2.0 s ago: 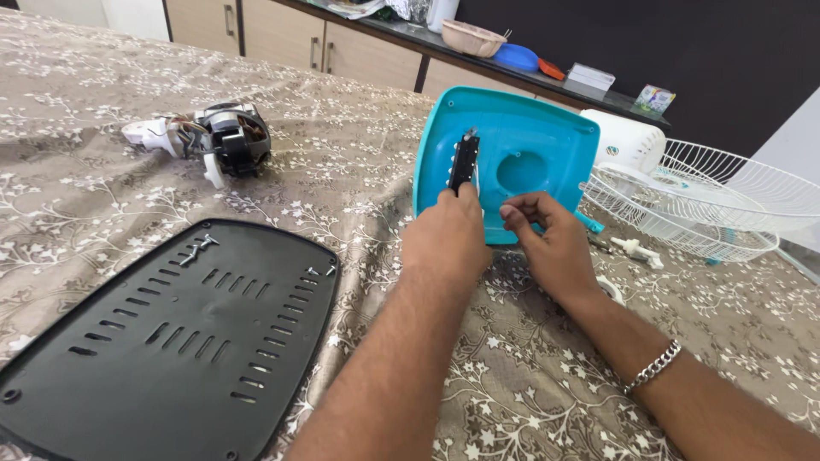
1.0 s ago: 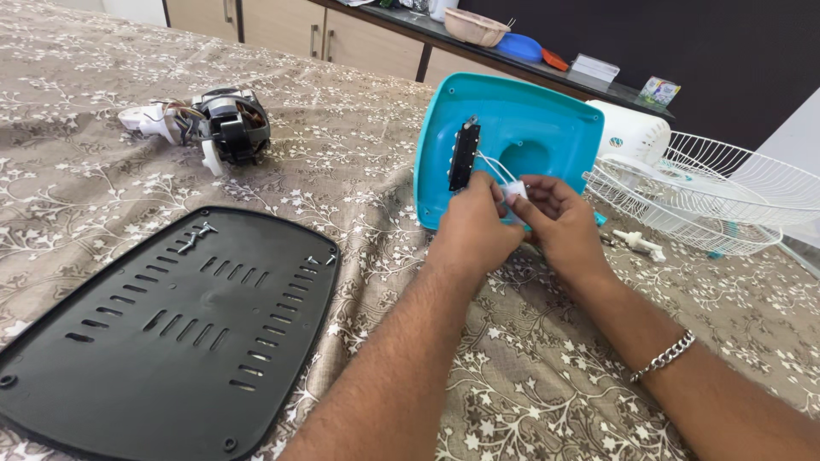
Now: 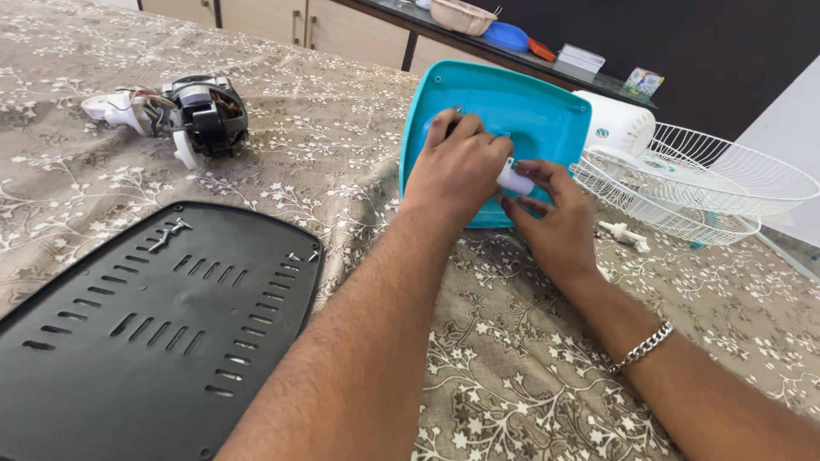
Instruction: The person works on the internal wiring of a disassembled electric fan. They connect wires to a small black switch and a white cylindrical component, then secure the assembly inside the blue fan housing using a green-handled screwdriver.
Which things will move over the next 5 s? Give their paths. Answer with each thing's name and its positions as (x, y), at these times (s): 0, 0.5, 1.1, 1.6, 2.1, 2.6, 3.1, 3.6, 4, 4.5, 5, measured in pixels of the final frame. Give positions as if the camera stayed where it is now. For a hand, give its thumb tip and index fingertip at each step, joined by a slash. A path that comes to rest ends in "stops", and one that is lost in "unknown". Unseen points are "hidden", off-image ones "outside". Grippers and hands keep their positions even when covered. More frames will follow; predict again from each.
white cylindrical capacitor with wires: (515, 181) (518, 164) (514, 155) (515, 152) (505, 150) (503, 148) (502, 147) (501, 147) (503, 149) (501, 149) (496, 149)
left hand: (490, 171)/(497, 157) (501, 174)/(500, 150) (490, 143)/(499, 134) (493, 144)/(498, 140) (479, 132)/(482, 145) (487, 168)/(494, 136) (482, 146)/(493, 135) (486, 162)/(497, 135) (488, 165)/(499, 135) (487, 155)/(493, 138) (485, 155)/(492, 138)
right hand: (504, 202)/(521, 167) (535, 167)/(531, 158) (528, 145)/(524, 142) (524, 141)/(516, 139) (512, 140)/(507, 138) (507, 134)/(506, 136) (506, 133)/(506, 137) (507, 135)/(516, 130) (510, 132)/(514, 131) (509, 134)/(516, 136) (503, 139)/(513, 138)

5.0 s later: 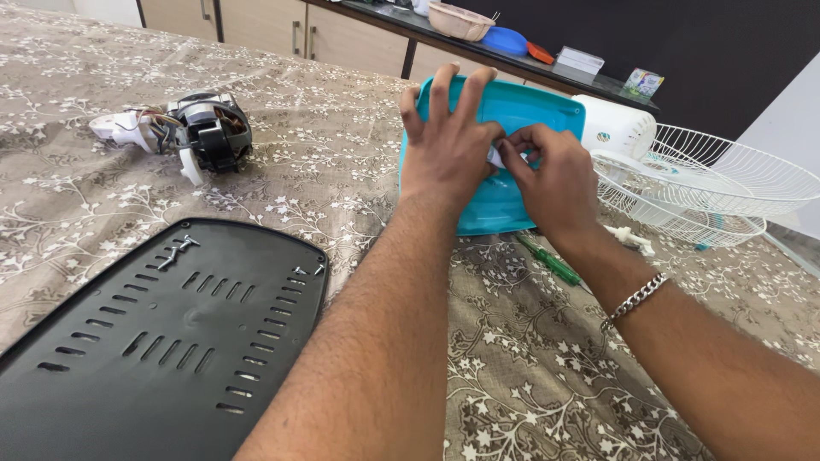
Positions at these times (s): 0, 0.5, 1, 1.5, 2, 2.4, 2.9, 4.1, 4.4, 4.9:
white cylindrical capacitor with wires: (496, 156) (494, 155) (510, 159) stops
green-handled screwdriver: (550, 261) (550, 261) (550, 261) (550, 261) (579, 161) (593, 147) (558, 162) (553, 143) (550, 146) (548, 137)
left hand: (485, 162)/(491, 145) (483, 160)/(492, 143) (486, 173)/(495, 145) (493, 180)/(494, 148) (496, 182)/(495, 149) (495, 180)/(494, 148) stops
right hand: (502, 146)/(513, 146) (502, 150)/(511, 144) (535, 131)/(535, 135) (546, 253)/(555, 245) (594, 170)/(583, 167) (579, 153)/(582, 134) (548, 168)/(558, 156) (558, 147)/(581, 91) (545, 148)/(561, 114) (562, 141)/(583, 91)

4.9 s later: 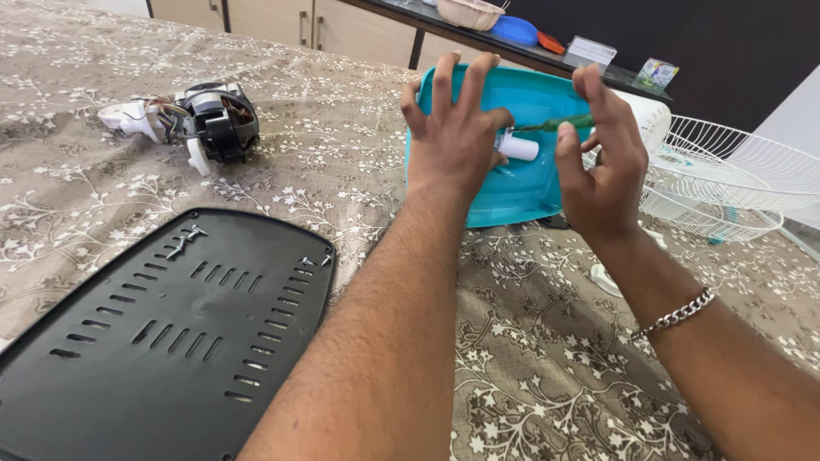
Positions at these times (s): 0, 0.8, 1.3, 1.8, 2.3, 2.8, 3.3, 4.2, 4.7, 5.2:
green-handled screwdriver: (559, 124) (551, 136) (551, 134) (543, 125) (535, 129) (526, 131) (523, 130) (580, 151) (567, 155) (576, 163)
right hand: (572, 130)/(594, 78) (568, 144)/(560, 112) (561, 145)/(564, 102) (542, 128)/(543, 95) (543, 132)/(543, 108) (537, 141)/(534, 130) (531, 151)/(533, 135) (553, 142)/(548, 141) (533, 145)/(531, 135) (603, 126)/(581, 138)

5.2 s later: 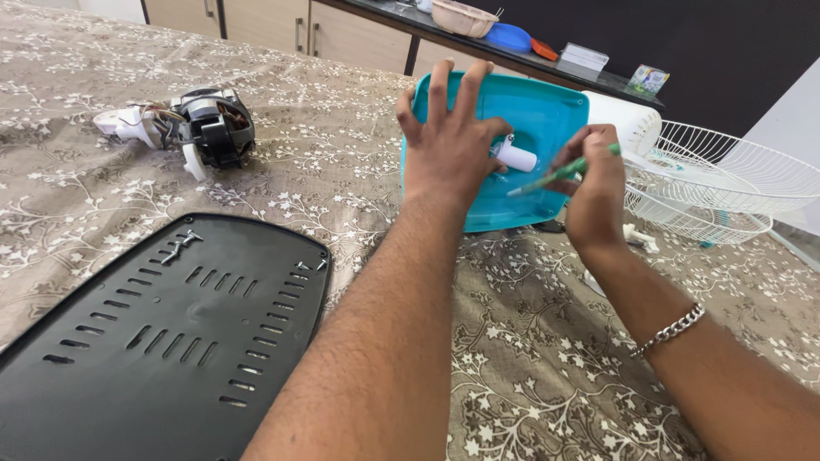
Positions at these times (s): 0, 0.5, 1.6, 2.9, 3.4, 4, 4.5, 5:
white cylindrical capacitor with wires: (516, 158) (514, 154) (509, 158) (512, 158) (513, 157) (512, 160) (500, 153) (504, 156)
green-handled screwdriver: (568, 170) (603, 145) (541, 142) (547, 133) (547, 131) (550, 134) (536, 150) (531, 149)
right hand: (595, 134)/(573, 146) (591, 141)/(581, 145) (511, 142)/(517, 145) (513, 137)/(519, 139) (511, 136)/(511, 140) (511, 136)/(512, 140) (502, 145)/(515, 132) (509, 146)/(520, 141)

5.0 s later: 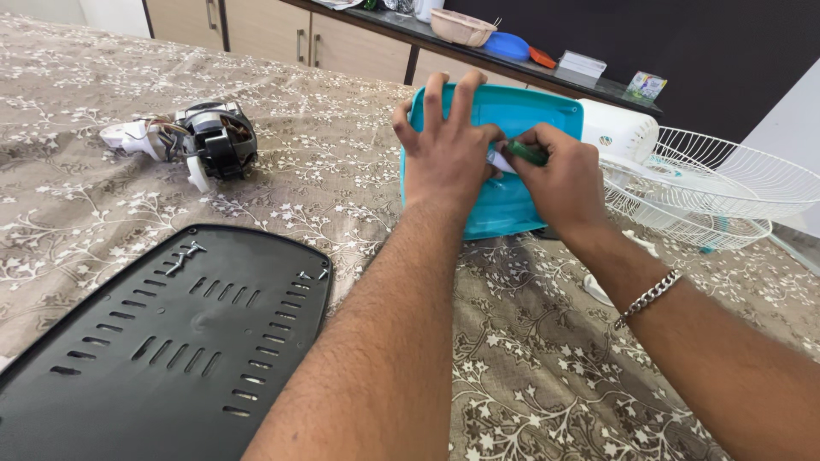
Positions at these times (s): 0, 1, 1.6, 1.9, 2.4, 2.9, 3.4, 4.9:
green-handled screwdriver: (528, 154) (524, 151) (514, 153) (535, 143) (546, 133) (547, 137) (584, 141) (563, 144)
right hand: (506, 152)/(517, 147) (507, 159)/(521, 147) (508, 157)/(515, 149) (506, 143)/(518, 150) (508, 140)/(513, 143) (511, 143)/(520, 142) (617, 119)/(582, 133) (539, 148)/(554, 137)

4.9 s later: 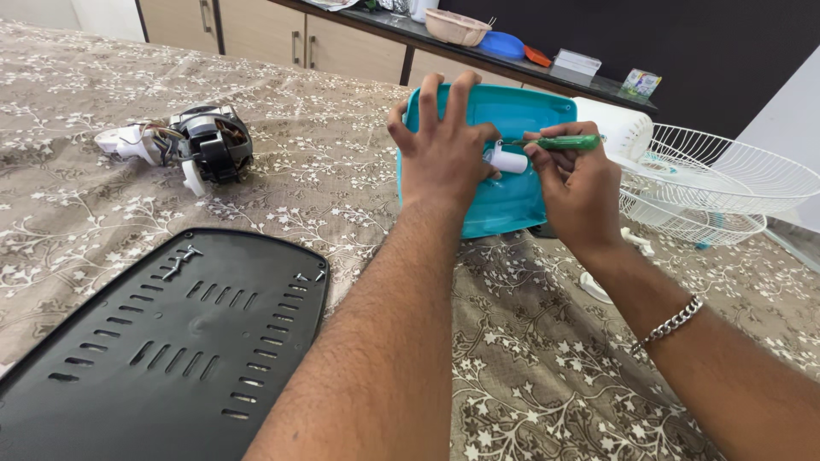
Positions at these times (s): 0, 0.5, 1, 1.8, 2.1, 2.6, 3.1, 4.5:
green-handled screwdriver: (556, 142) (554, 132) (546, 127) (533, 135) (537, 134) (533, 142) (541, 140) (526, 147)
right hand: (532, 146)/(547, 135) (530, 138)/(543, 130) (531, 135)/(550, 95) (529, 137)/(536, 100) (540, 146)/(552, 102) (538, 159)/(537, 132) (543, 151)/(551, 112) (531, 153)/(538, 128)

